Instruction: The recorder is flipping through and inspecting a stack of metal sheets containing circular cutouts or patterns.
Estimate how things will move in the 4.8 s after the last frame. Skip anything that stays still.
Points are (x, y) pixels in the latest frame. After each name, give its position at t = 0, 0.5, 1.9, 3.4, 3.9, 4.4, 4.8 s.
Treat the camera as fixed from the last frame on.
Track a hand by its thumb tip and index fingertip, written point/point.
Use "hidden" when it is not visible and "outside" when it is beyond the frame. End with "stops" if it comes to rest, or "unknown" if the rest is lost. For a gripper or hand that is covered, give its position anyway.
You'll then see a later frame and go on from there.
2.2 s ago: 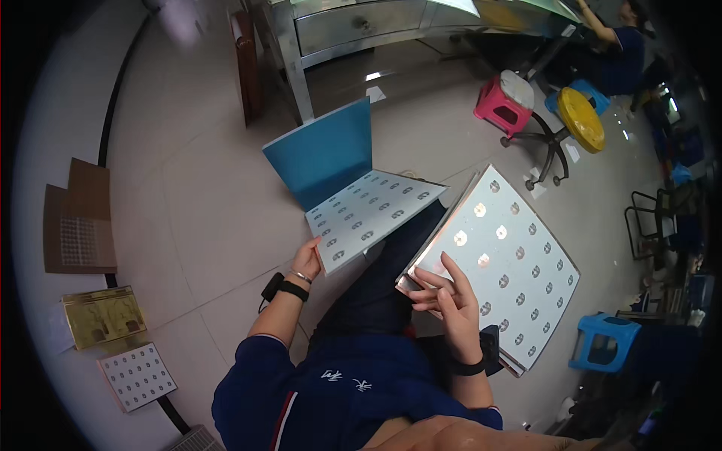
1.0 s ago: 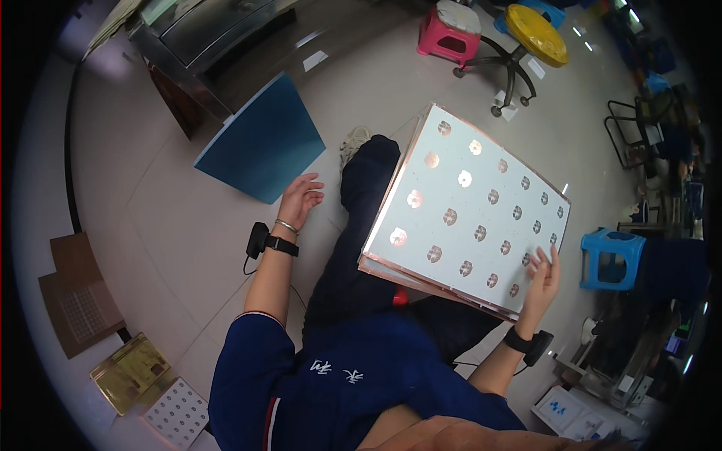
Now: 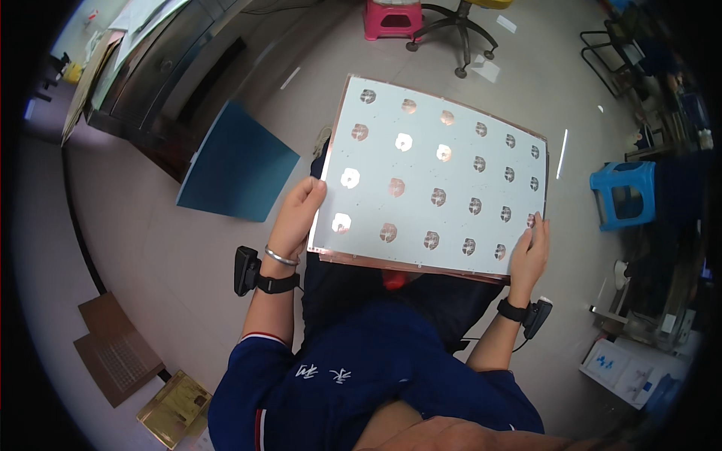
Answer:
patterned metal sheet with blue back: (434, 178) (446, 169) (434, 185) (419, 180) (410, 167) stops
left hand: (325, 182)/(327, 197) (322, 191)/(313, 201) (281, 183)/(287, 190) (283, 197)/(291, 168) (285, 201)/(295, 166) stops
right hand: (532, 232)/(541, 215) (545, 232)/(551, 215) (537, 234)/(525, 219) (543, 231)/(533, 213) stops

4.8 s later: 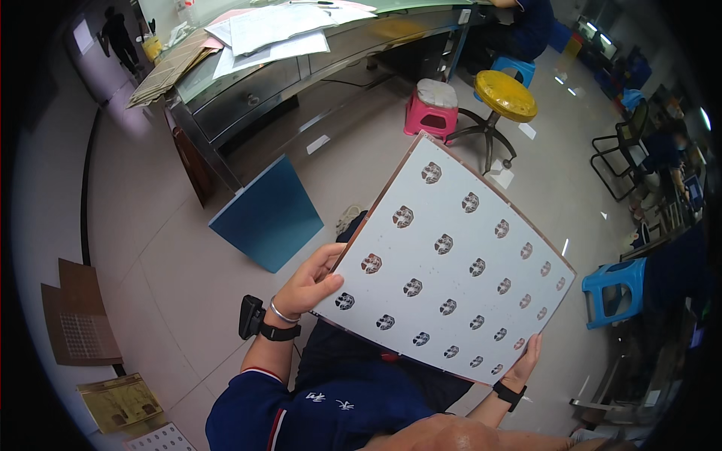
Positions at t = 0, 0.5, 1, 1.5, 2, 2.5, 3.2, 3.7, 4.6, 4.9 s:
patterned metal sheet with blue back: (457, 273) (449, 272) (434, 291) (346, 246) (301, 259) (283, 228) (302, 218) stops
patterned metal sheet with silver back: hidden hidden hidden (443, 265) (443, 265) (443, 265) (453, 268) (461, 268) (471, 269) (460, 231)
left hand: (341, 279)/(351, 248) (339, 273)/(349, 244) (326, 258)/(348, 243) (323, 294)/(315, 269) (278, 290)/(284, 285) (254, 259)/(267, 252) (355, 259)/(356, 266) (363, 257)/(354, 258) (298, 222)/(335, 216) (403, 296)/(402, 261)
right hand: (535, 334)/(533, 318) (533, 335)/(531, 320) (531, 334)/(525, 319) (426, 314)/(430, 287) (417, 316)/(413, 290) (456, 309)/(454, 287) (522, 327)/(530, 314) (517, 329)/(526, 315) (534, 328)/(524, 317) (498, 324)/(491, 305)

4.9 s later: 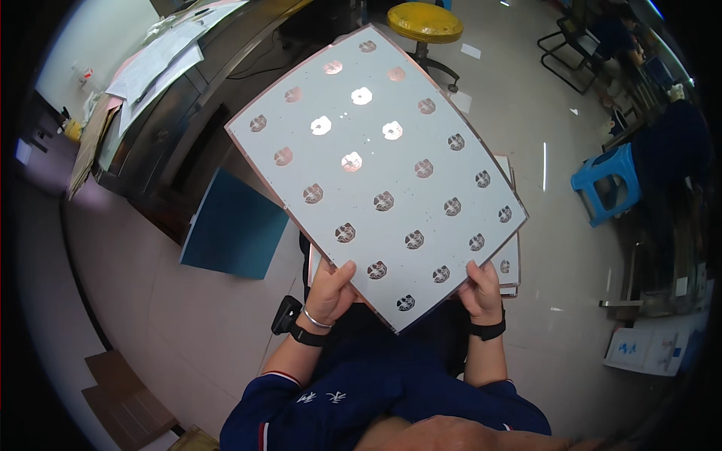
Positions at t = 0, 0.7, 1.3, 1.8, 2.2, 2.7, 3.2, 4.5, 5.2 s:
patterned metal sheet with silver back: (386, 175) (426, 203) (408, 208) (379, 216) (322, 201) (288, 237) (287, 241) (237, 227) (237, 227)
left hand: (353, 263)/(347, 226) (294, 244)/(328, 228) (287, 249)/(291, 224) (263, 252)/(267, 230) (253, 259)/(267, 237) (261, 278)/(264, 267) (274, 282)/(272, 286) (315, 234)/(316, 238) (323, 237)/(324, 232)
right hand: (480, 258)/(466, 240) (494, 251)/(490, 229) (550, 261)/(544, 236) (529, 250)/(516, 224) (454, 248)/(447, 223) (387, 266)/(381, 233) (401, 259)/(396, 230) (510, 250)/(517, 230) (509, 250)/(518, 231)

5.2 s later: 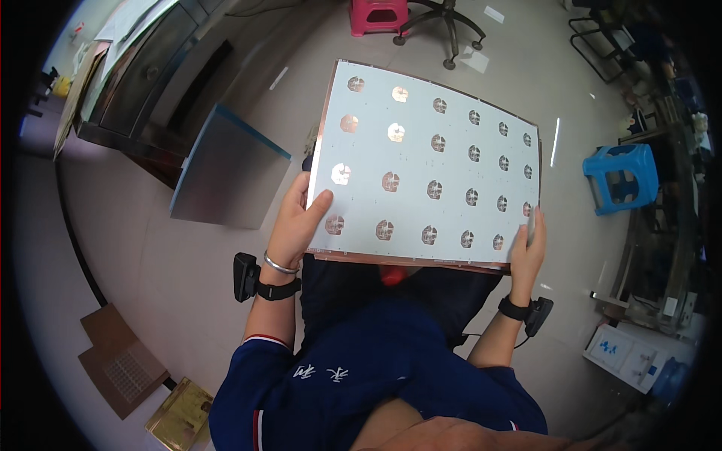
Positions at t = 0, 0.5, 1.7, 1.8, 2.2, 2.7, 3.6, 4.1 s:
patterned metal sheet with blue back: (434, 167) (433, 163) (405, 117) (398, 122) (374, 127) (383, 148) (370, 190) (315, 184)
left hand: (331, 188)/(331, 182) (316, 198)/(310, 181) (336, 186)/(323, 154) (327, 190)/(314, 156) (306, 189)/(297, 160) (298, 188)/(295, 161) (312, 236)/(314, 219) (290, 222)/(292, 215)
right hand: (527, 227)/(538, 209) (554, 228)/(556, 213) (500, 216)/(491, 198) (507, 214)/(498, 195) (522, 214)/(518, 196) (517, 220)/(514, 197) (494, 211)/(475, 167) (488, 217)/(484, 173)

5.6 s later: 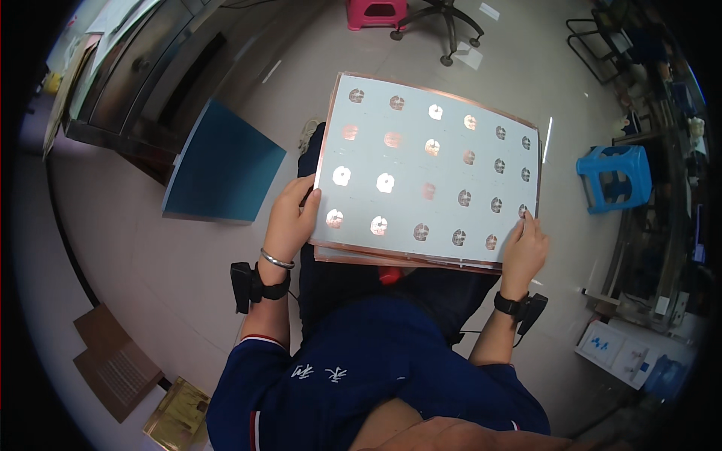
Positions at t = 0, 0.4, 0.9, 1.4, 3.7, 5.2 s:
patterned metal sheet with blue back: (430, 169) (430, 161) (428, 159) (449, 162) (426, 143) (293, 181)
left hand: (316, 191)/(318, 179) (309, 190)/(311, 173) (290, 186)/(294, 167) (290, 173)/(298, 158) (271, 185)/(274, 164) (271, 228)/(274, 215)
right hand: (524, 226)/(530, 213) (522, 227)/(530, 212) (548, 223)/(545, 211) (548, 216)/(538, 200) (557, 214)/(551, 187) (387, 233)/(375, 192)

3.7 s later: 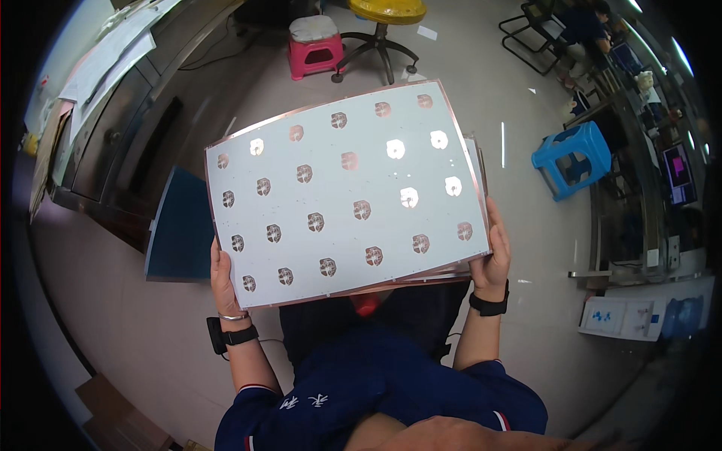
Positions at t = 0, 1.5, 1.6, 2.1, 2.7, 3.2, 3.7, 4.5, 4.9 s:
patterned metal sheet with blue back: (344, 194) (250, 239) (250, 240) (225, 243) (189, 229) stops
patterned metal sheet: hidden (354, 206) (354, 206) (354, 206) (388, 197) (373, 200) (368, 198) (335, 174) (359, 205)
left hand: (225, 250)/(225, 230) (237, 287)/(237, 274) (236, 285)/(238, 276) (210, 287)/(215, 274) (242, 236)/(251, 228) (274, 238)/(271, 217) (252, 237)/(253, 215) (296, 254)/(286, 218) (265, 251)/(277, 216)
right hand: (495, 225)/(487, 200) (326, 281)/(311, 245) (331, 275)/(317, 240) (359, 257)/(351, 227) (486, 225)/(491, 205) (474, 231)/(477, 213) (499, 225)/(494, 212) (455, 248)/(440, 227) (470, 235)/(448, 214)

